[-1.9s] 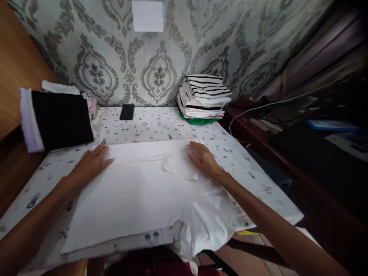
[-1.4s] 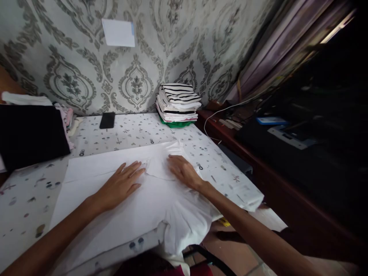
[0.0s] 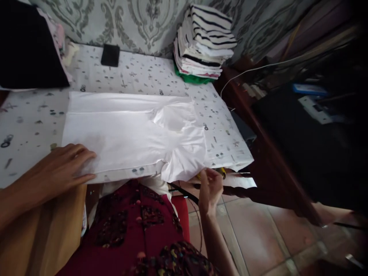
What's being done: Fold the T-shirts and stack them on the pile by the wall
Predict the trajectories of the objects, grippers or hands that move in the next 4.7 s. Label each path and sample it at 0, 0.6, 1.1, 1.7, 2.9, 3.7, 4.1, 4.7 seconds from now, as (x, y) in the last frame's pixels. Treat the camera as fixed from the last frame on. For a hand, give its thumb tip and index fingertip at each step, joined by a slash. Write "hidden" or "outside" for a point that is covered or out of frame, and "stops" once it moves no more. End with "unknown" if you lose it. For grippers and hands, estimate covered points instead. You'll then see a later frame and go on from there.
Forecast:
white T-shirt: (138, 134) (133, 129) (135, 116) (133, 124) (139, 122) (134, 117) stops
left hand: (94, 171)/(92, 164) (65, 146)/(72, 145) (75, 121)/(73, 116) (170, 101)/(164, 103) (149, 107)/(150, 105) (103, 132)/(108, 116) (83, 133)/(82, 121) (66, 108)/(67, 100)
right hand: (202, 170)/(204, 169) (210, 142)/(204, 143) (195, 112)/(195, 114) (202, 126)/(199, 123) (202, 124)/(202, 118) (181, 138)/(181, 123) (173, 121)/(171, 114) (86, 151)/(80, 137)

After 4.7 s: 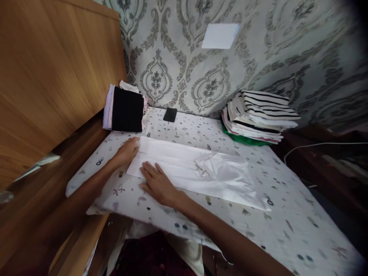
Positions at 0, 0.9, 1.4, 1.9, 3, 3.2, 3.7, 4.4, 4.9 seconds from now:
white T-shirt: (187, 169) (199, 168) (210, 171) (212, 172) (210, 172) (211, 171) (211, 172) (212, 173) (204, 170)
left hand: (138, 147)/(139, 140) (164, 130)/(166, 124) (202, 146)/(198, 148) (197, 147)/(199, 144) (175, 142)/(177, 141) (177, 142)/(178, 141) (181, 140)/(176, 142) (168, 158)/(162, 160) (196, 149)/(187, 150)
right hand: (140, 184)/(139, 170) (168, 168)/(167, 164) (202, 187)/(199, 177) (200, 189)/(197, 177) (185, 155)/(186, 147) (184, 155)/(185, 148) (184, 156)/(185, 148) (185, 155)/(186, 147) (218, 148)/(206, 141)

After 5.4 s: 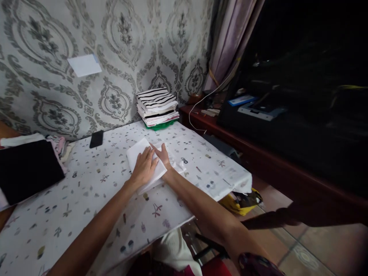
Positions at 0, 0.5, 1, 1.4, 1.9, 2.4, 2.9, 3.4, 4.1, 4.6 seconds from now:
white T-shirt: (147, 163) (157, 160) (159, 164) (158, 164) (159, 163) (158, 163) (159, 164) (160, 164) (161, 164) (175, 139)
left hand: (157, 158)/(155, 150) (173, 154)/(171, 147) unknown
right hand: (163, 143)/(146, 144) (179, 138)/(166, 138) (164, 142)/(160, 138) (150, 157)/(154, 148) (143, 161)/(143, 152) (135, 159)/(135, 153) (134, 160)/(135, 152) (162, 151)/(161, 145) (165, 149)/(167, 146) (188, 138)/(191, 134)

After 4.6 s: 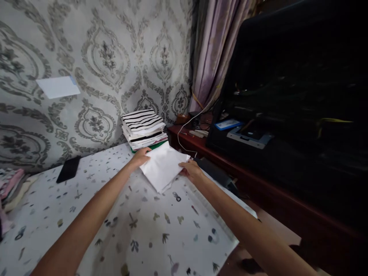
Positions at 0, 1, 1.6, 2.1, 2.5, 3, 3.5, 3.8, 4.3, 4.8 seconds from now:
white T-shirt: (164, 166) (163, 156) stops
black T-shirt: outside outside outside outside outside outside (67, 266) outside outside hidden
left hand: (149, 159)/(152, 152) (147, 150)/(150, 146) (165, 167)/(160, 158) (134, 224)/(141, 202) outside outside unknown
right hand: (178, 165)/(181, 159) (180, 153)/(183, 145) (156, 152)/(160, 146) (153, 154)/(156, 151) (140, 219)/(138, 205) outside outside outside unknown

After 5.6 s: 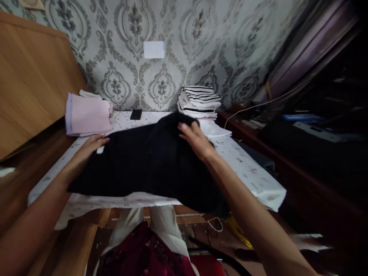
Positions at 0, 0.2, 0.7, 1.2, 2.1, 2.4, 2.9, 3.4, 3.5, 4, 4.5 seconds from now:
black T-shirt: (152, 163) (154, 172) (154, 171) (155, 174) (159, 169) (159, 170) (160, 169) (157, 165) (159, 164) (159, 161) (159, 160)
right hand: (184, 123)/(184, 124) (171, 151)/(174, 150) (175, 144)/(185, 147) (177, 132)/(177, 128) (185, 121)/(185, 121) (178, 126)/(181, 126) (193, 124)/(191, 122) (194, 139)/(198, 141) (194, 142)/(198, 142) (200, 139)/(201, 137) (203, 143)/(200, 141)

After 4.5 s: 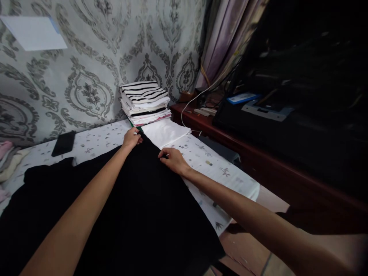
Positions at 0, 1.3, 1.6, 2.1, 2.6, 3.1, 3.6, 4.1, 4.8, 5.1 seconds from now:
black T-shirt: (115, 207) (108, 229) (97, 240) (97, 238) (90, 263) (92, 252) (92, 252) (104, 233) stops
left hand: (140, 136)/(142, 133) outside outside unknown
right hand: (162, 160)/(158, 159) outside/(178, 275) outside outside outside outside outside outside (101, 233)/(92, 215) (130, 162)/(130, 159)

